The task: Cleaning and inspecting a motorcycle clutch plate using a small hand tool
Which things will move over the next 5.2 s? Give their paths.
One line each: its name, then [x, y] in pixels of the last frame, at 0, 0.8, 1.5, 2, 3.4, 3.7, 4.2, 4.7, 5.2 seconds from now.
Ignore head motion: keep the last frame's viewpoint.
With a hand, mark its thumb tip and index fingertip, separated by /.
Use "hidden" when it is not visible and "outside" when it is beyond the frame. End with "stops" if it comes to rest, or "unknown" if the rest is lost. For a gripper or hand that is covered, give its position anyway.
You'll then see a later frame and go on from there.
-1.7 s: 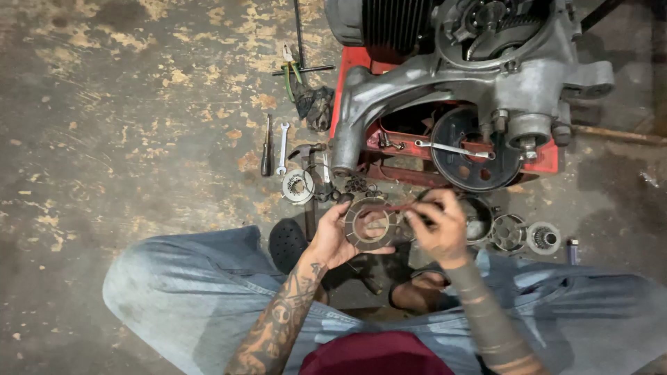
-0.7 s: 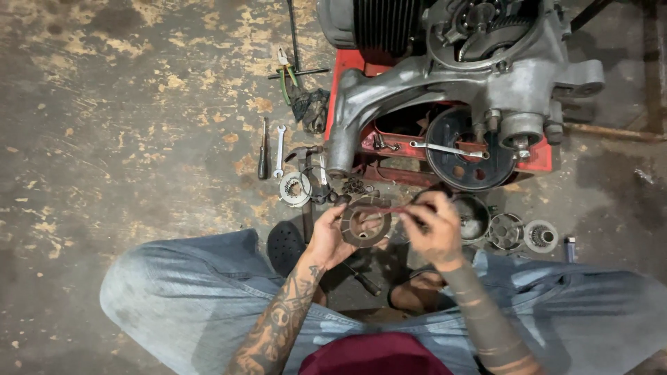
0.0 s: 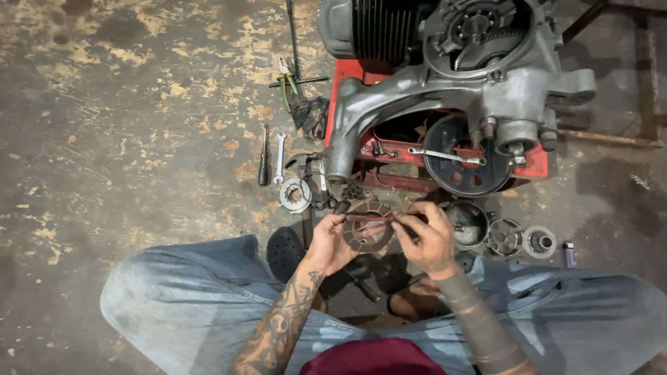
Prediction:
brown ring-shaped clutch plate: [368, 226] [369, 224] [367, 220] [371, 223] [363, 228] [359, 232] [358, 234] [354, 235] [349, 231]
small red-handled file: [381, 219] [398, 213] [394, 214] [398, 214] [400, 212] [406, 209] [398, 217] [392, 223] [369, 226]
left hand: [343, 208]/[368, 207] [342, 204]/[364, 198] [341, 202]/[364, 202] [347, 203]/[367, 204] [336, 214]/[365, 214] [333, 219]/[362, 209] [335, 220]/[361, 211] [332, 223]/[358, 211] [326, 215]/[348, 212]
right hand: [394, 222]/[396, 217] [404, 216]/[409, 214] [404, 219]/[407, 214] [405, 220]/[407, 216] [406, 220]/[410, 213] [413, 218]/[418, 211] [402, 226]/[407, 220] [401, 232]/[398, 229] [381, 243]/[379, 230]

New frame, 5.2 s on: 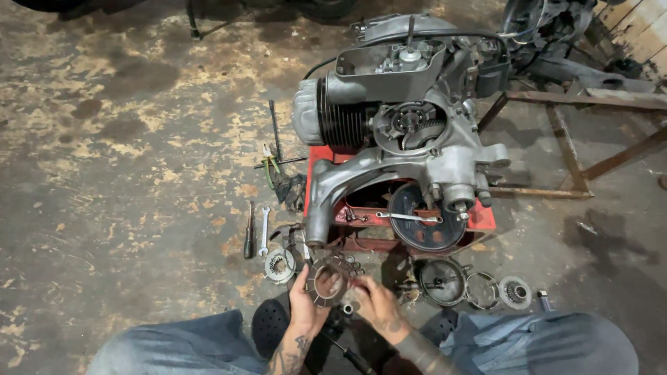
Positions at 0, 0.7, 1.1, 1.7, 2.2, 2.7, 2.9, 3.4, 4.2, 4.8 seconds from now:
right hand: [358, 292]/[356, 280] [352, 298]/[347, 286] [357, 291]/[355, 286] [357, 287]/[355, 284] [355, 286]/[354, 285] [362, 281]/[362, 276] [357, 280]/[357, 282] [357, 283]/[356, 277] [352, 285]/[352, 282] [343, 289]/[343, 283]

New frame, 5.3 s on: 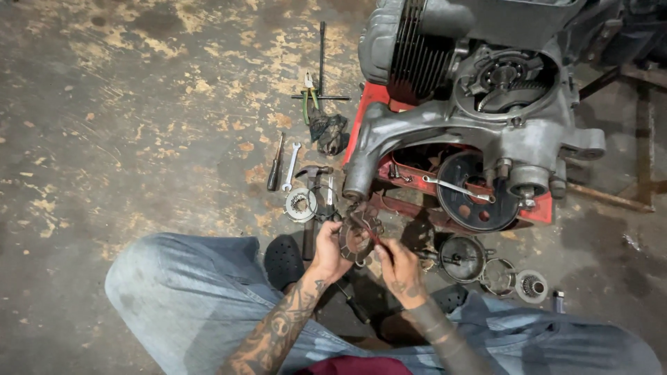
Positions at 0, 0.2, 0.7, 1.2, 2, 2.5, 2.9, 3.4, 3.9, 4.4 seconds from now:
small red-handled file: [372, 234] [375, 234] [377, 229] [380, 229] [361, 237] [360, 243] [361, 237] [375, 236] [385, 232] [385, 230]
left hand: [335, 217]/[355, 220] [337, 210]/[362, 215] [338, 216]/[355, 221] [339, 215]/[354, 224] [329, 209]/[363, 212] [328, 209]/[363, 205] [319, 201]/[353, 197] [337, 214]/[358, 222] [338, 210]/[356, 224] [346, 214]/[367, 221]
right hand: [378, 250]/[377, 246] [379, 248]/[378, 244] [384, 244]/[383, 240] [388, 242]/[386, 238] [375, 257]/[372, 247] [371, 257]/[369, 248] [371, 249]/[371, 243] [375, 245]/[377, 238] [384, 242]/[385, 238] [388, 243]/[391, 239]

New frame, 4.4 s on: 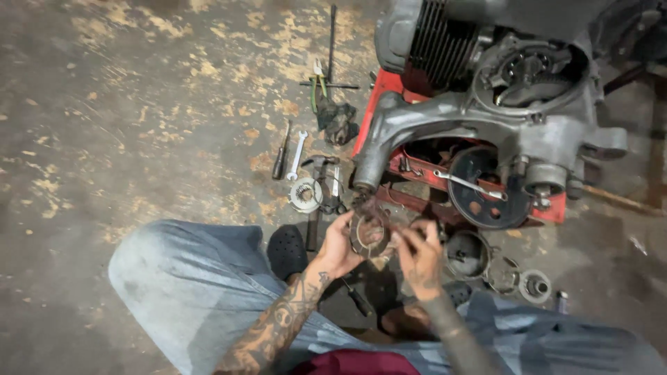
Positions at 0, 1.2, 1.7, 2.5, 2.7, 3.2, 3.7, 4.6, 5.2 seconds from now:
small red-handled file: [391, 224] [390, 219] [399, 213] [398, 221] [402, 217] [396, 216] stops
left hand: [353, 206]/[374, 214] [352, 207]/[370, 215] [357, 206]/[377, 206] [357, 207]/[373, 211] [355, 210]/[370, 208] [352, 206]/[373, 208] [347, 208]/[368, 208] [352, 206]/[369, 194] [372, 227]/[373, 198]
right hand: [394, 237]/[397, 233] [394, 232]/[398, 227] [404, 226]/[407, 222] [400, 232]/[405, 228] stops

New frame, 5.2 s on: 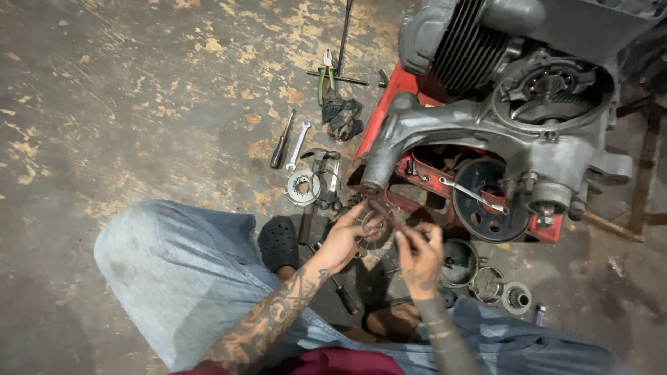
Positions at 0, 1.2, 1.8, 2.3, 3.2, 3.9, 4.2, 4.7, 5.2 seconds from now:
brown ring-shaped clutch plate: [373, 224] [366, 222] [373, 226] [396, 234] [386, 222] [387, 221] [386, 225] [390, 227] [392, 223]
small red-handled file: [392, 220] [398, 216] [408, 223] [431, 223] [400, 222] [411, 216] [407, 218] [411, 219] [401, 219]
left hand: [369, 228]/[373, 200] [361, 217]/[362, 198] [365, 220]/[367, 200] [380, 224]/[388, 219] [366, 225]/[374, 212] [366, 230]/[372, 210] [368, 234]/[378, 212] [370, 221]/[379, 214] [371, 225]/[382, 215]
right hand: [397, 233]/[401, 231] [404, 233]/[408, 228] [393, 239]/[394, 235] [416, 230]/[418, 224] [404, 238]/[402, 228] [415, 233]/[415, 221] [412, 236]/[413, 223] [416, 235]/[417, 222] [408, 238]/[407, 226]

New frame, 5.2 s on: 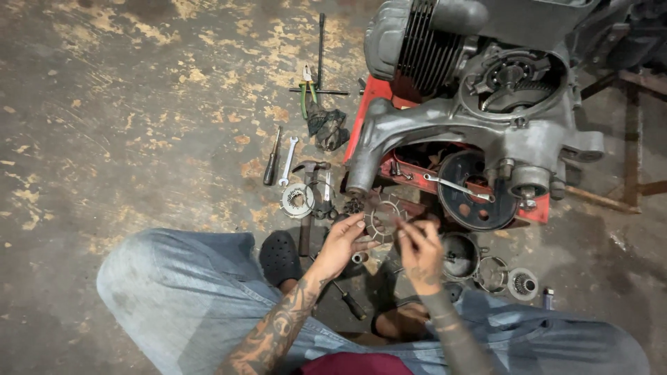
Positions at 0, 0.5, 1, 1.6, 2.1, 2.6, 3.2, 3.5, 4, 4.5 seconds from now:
brown ring-shaped clutch plate: [384, 220] [388, 219] [389, 230] [379, 219] [380, 219] [384, 222] [387, 234] [385, 227] [381, 218] [385, 222]
small red-handled file: [392, 215] [414, 205] [413, 216] [389, 218] [379, 224] [400, 213] [411, 218] [409, 211] [378, 225] [406, 215]
left hand: [364, 225]/[373, 213] [365, 227]/[374, 213] [369, 225]/[380, 228] [360, 220]/[372, 216] [360, 219]/[371, 219] [363, 225]/[372, 219] [365, 221]/[377, 229] [368, 226]/[378, 224] [361, 223]/[369, 217] [363, 226]/[372, 219]
right hand: [401, 232]/[399, 221] [411, 228]/[420, 212] [406, 229]/[415, 218] [396, 232]/[396, 223] [387, 239]/[386, 230] [407, 229]/[405, 222] [400, 232]/[406, 225] [411, 228]/[411, 217] [389, 240]/[392, 237] [410, 229]/[412, 229]

